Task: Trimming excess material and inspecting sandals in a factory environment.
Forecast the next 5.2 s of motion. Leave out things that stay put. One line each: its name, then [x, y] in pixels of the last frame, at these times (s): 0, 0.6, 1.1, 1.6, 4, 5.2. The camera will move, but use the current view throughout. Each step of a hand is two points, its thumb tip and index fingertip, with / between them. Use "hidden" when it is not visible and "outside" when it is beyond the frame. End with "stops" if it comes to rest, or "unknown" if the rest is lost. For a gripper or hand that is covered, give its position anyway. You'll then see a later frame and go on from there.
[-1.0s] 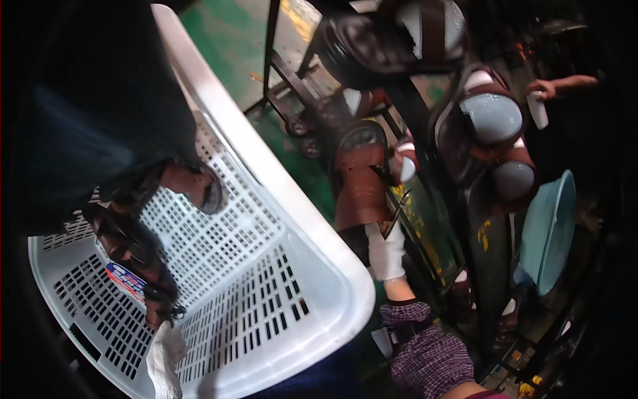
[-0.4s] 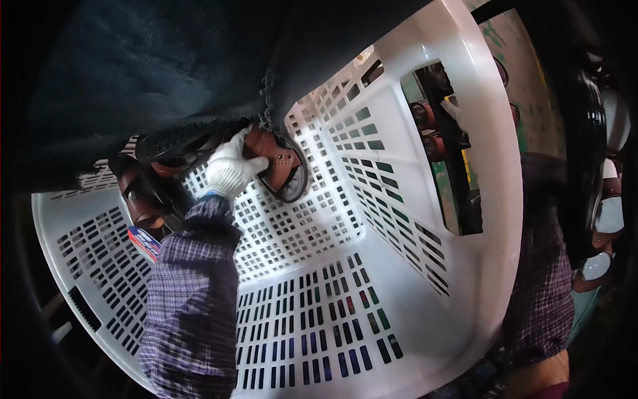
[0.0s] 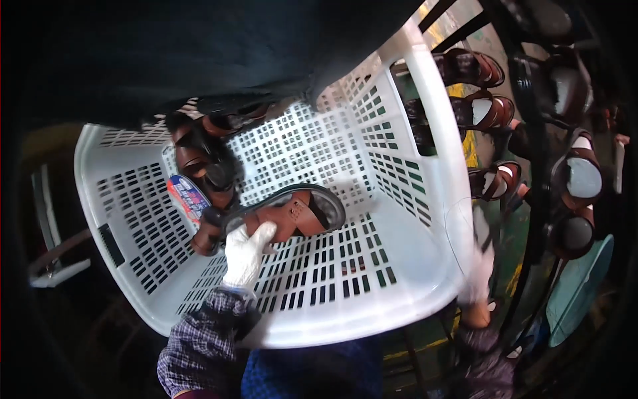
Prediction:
brown leather sandal with black sole: [284, 216] [488, 382] outside outside hidden hidden
brown leather sandal with black sole: [202, 160] [202, 160] [202, 160] [202, 160] [190, 148] outside
right hand: [475, 231]/[481, 210] outside outside outside [436, 288]/[444, 276] outside

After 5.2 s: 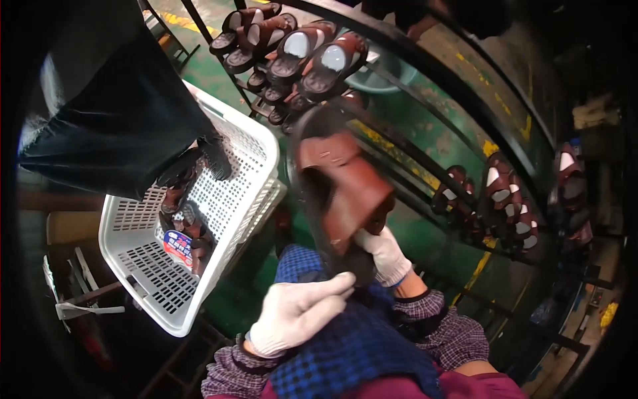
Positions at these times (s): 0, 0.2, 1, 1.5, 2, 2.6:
brown leather sandal with black sole: [339, 192] [380, 208] [284, 217] [279, 195] [287, 194] [277, 217]
red-handled cutting pliers: hidden hidden hidden [288, 244] [280, 242] [382, 214]
left hand: [329, 290]/[336, 273] [282, 282]/[285, 262] [253, 242]/[282, 197] [278, 260]/[288, 225] [276, 260]/[291, 229] [246, 235]/[272, 204]
right hand: [355, 229]/[343, 214] [392, 229]/[350, 231] [332, 272]/[327, 252] [299, 293]/[295, 249] [295, 291]/[293, 253] [357, 237]/[361, 175]

